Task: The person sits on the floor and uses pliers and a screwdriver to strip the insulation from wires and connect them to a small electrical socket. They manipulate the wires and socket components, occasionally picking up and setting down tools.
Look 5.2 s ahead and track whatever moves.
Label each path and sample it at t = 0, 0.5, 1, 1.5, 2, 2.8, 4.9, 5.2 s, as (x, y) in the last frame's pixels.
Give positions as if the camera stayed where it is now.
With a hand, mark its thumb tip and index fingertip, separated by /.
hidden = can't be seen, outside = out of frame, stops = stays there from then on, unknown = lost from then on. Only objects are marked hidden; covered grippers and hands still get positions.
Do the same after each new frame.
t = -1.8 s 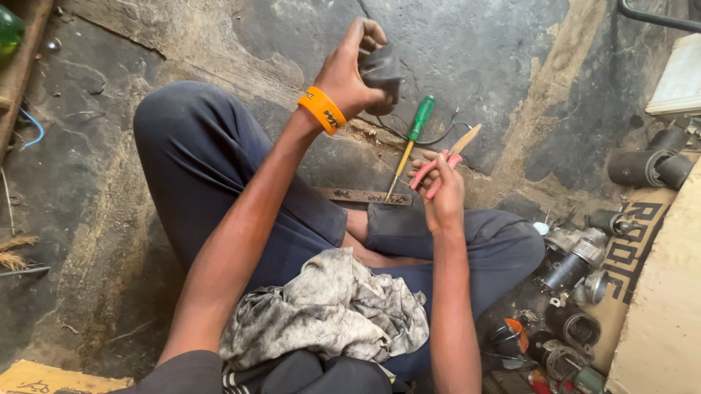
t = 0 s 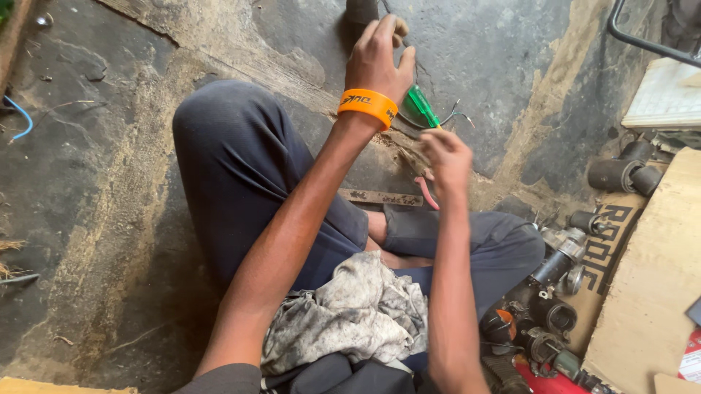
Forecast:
red-handled pliers: (421, 180) (421, 180) (421, 180) (421, 180) (421, 180) (421, 180) (434, 193) (434, 192)
stained grey-white rag: (348, 315) (348, 315) (348, 315) (348, 315) (348, 315) (348, 315) outside (377, 74)
left hand: (411, 45)/(400, 27) (382, 132)/(381, 127) (434, 156)/(423, 148) (444, 180)/(434, 170) (444, 147)/(432, 134) (447, 141)/(432, 130) (140, 77)/(128, 66) outside
right hand: (424, 126)/(426, 118) (413, 0)/outside (482, 161)/(476, 154) (465, 180)/(458, 172) (454, 177)/(447, 168) (462, 185)/(470, 166) (454, 206)/(447, 194) (447, 197)/(441, 194)

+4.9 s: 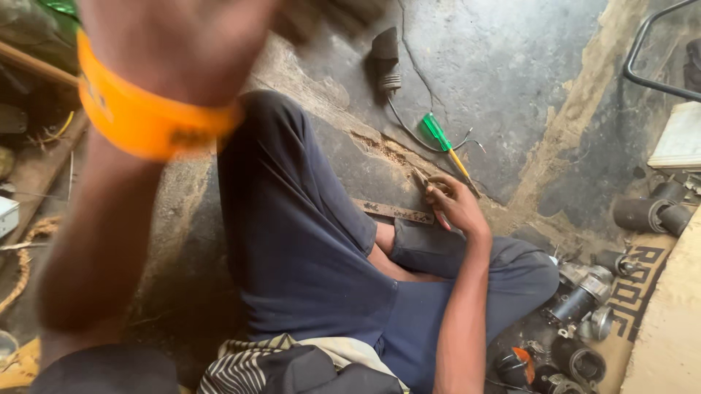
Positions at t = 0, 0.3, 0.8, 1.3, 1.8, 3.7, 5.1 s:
red-handled pliers: (430, 197) (429, 195) (435, 193) (439, 190) hidden (448, 168) (448, 168)
dark metal socket housing: (387, 57) (387, 57) (387, 57) (387, 57) (387, 57) (387, 57) (397, 90)
stained grey-white rag: (323, 20) (386, 97) (411, 114) (440, 134) (477, 159) (401, 308) (349, 289)
left hand: (228, 43)/(222, 40) (239, 17)/(234, 22) unknown
right hand: (431, 189)/(428, 182) (426, 183)/(424, 183) (433, 179)/(431, 175) (437, 178)/(435, 174) (449, 140)/(447, 126) (433, 269)/(414, 240) (430, 141)/(424, 139)

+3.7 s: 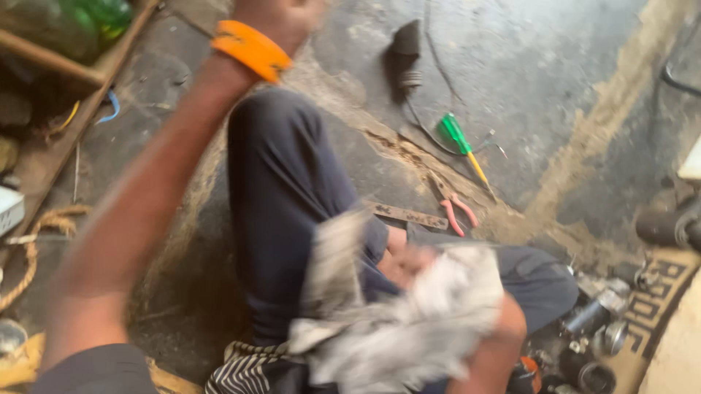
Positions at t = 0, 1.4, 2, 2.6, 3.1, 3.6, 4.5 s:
dark metal socket housing: (406, 53) (410, 102) (370, 41) (408, 83) (443, 105) (410, 66) hidden
short grey cable with wires: (436, 142) (414, 161) (407, 201) (458, 228) (452, 219) (465, 184) (454, 168)
stained grey-white rag: (400, 317) (352, 297) stops
left hand: outside/(305, 8) (432, 71)/(434, 100) outside/(392, 21) (409, 54)/(432, 77) (455, 66)/(494, 64) (415, 25)/(424, 43) unknown
right hand: (427, 300)/(412, 272) (434, 171)/(428, 166) (433, 221)/(422, 220) (482, 211)/(465, 208) (470, 194)/(455, 190) (471, 186)/(456, 184) (450, 175)/(437, 175)

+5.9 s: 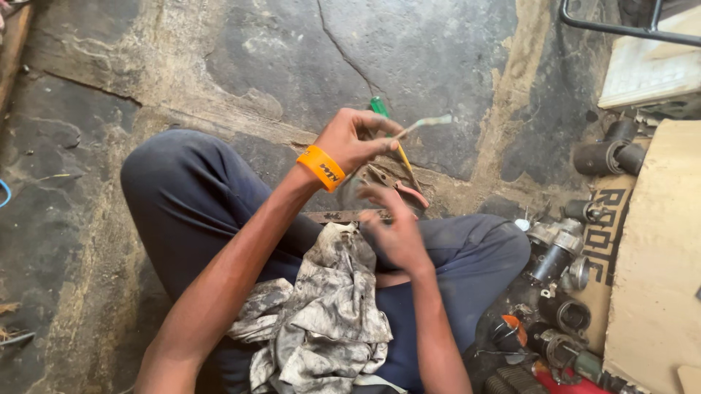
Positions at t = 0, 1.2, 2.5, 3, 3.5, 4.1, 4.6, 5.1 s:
red-handled pliers: (401, 188) hidden (385, 186) (381, 188) (434, 167) (390, 175) stops
short grey cable with wires: (394, 138) (408, 181) (351, 147) (345, 173) (387, 138) (387, 147) (394, 161) (390, 163)
left hand: (397, 148)/(402, 139) (404, 180)/(405, 179) (370, 124)/(381, 126) (384, 120)/(391, 129) (394, 134)/(396, 133) (383, 146)/(378, 146) (393, 161)/(385, 165) (392, 167)/(394, 164)
right hand: (363, 215)/(364, 191) (416, 195)/(429, 169) (387, 199)/(403, 187) (380, 203)/(402, 198) (438, 176)/(421, 165) (392, 199)/(380, 176) (396, 191)/(394, 167) (398, 185)/(398, 163)

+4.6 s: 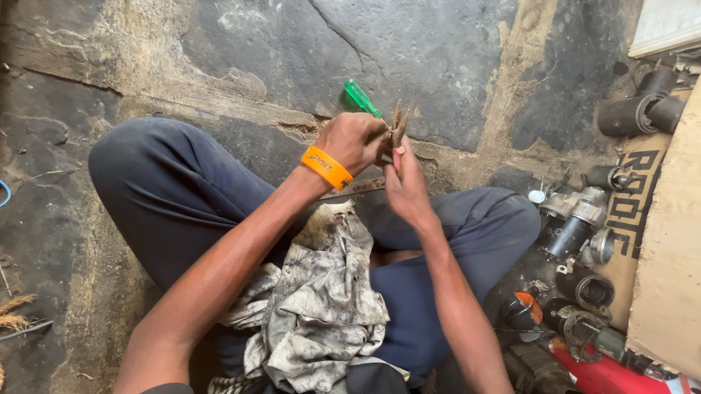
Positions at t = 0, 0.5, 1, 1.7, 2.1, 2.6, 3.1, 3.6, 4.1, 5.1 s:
red-handled pliers: (394, 138) (390, 141) (391, 139) (388, 141) (386, 139) (386, 141) (405, 132) (373, 144) (389, 130) (390, 148)
short grey cable with wires: (386, 131) (382, 133) (382, 134) (379, 136) (356, 182) (352, 183) (378, 129) (305, 137) (304, 156) (381, 123)
left hand: (384, 132)/(378, 136) (383, 138)/(386, 135) (384, 135)/(382, 132) (378, 135)/(377, 136) (379, 136)/(374, 140) (378, 136)/(378, 142) (380, 133)/(369, 137) (369, 91)/(378, 88) (386, 138)/(373, 119) (384, 150)/(377, 140)
right hand: (390, 161)/(386, 138) (391, 154)/(389, 134) (389, 155)/(390, 150) (388, 157)/(386, 142) (385, 157)/(379, 145) (386, 159)/(382, 143) (401, 150)/(397, 140) (370, 162)/(363, 157) (384, 158)/(383, 146) (401, 175)/(396, 167)

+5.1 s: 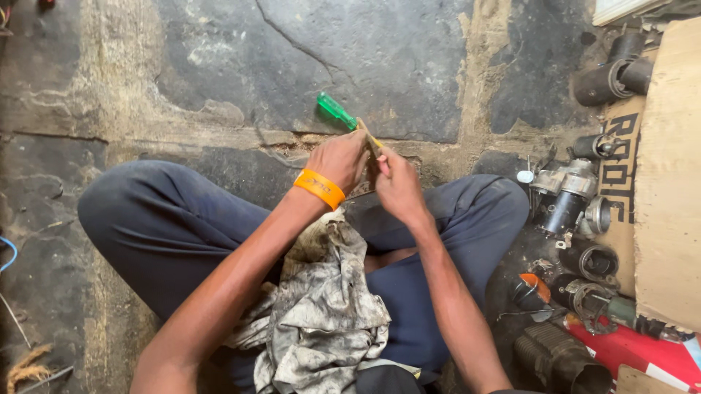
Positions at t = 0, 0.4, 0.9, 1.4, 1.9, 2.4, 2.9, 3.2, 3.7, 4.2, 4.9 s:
red-handled pliers: (372, 149) (389, 171) (415, 153) (414, 150) (406, 153) (399, 159) (386, 178) stops
short grey cable with wires: (360, 128) (371, 151) (377, 152) (370, 144) (369, 140) (366, 142) (369, 143) (363, 139) (377, 130) (398, 130) (398, 151)
left hand: (367, 151)/(359, 143) (371, 162)/(369, 159) (385, 163)/(376, 169) (380, 158)/(377, 159) (382, 156)/(377, 154) (382, 154)/(379, 154) (378, 151)/(381, 155) (371, 147)/(372, 149) (377, 139)/(376, 142) (366, 131)/(362, 150) (401, 165)/(400, 152)
right hand: (387, 171)/(382, 165) (390, 176)/(382, 181) (409, 168)/(396, 158) (411, 169)/(393, 145) (404, 169)/(388, 156) (402, 175)/(384, 157) (384, 174)/(387, 153) (399, 152)/(393, 145) (400, 150)/(401, 139) (459, 127)/(472, 125) (425, 135)/(427, 131)

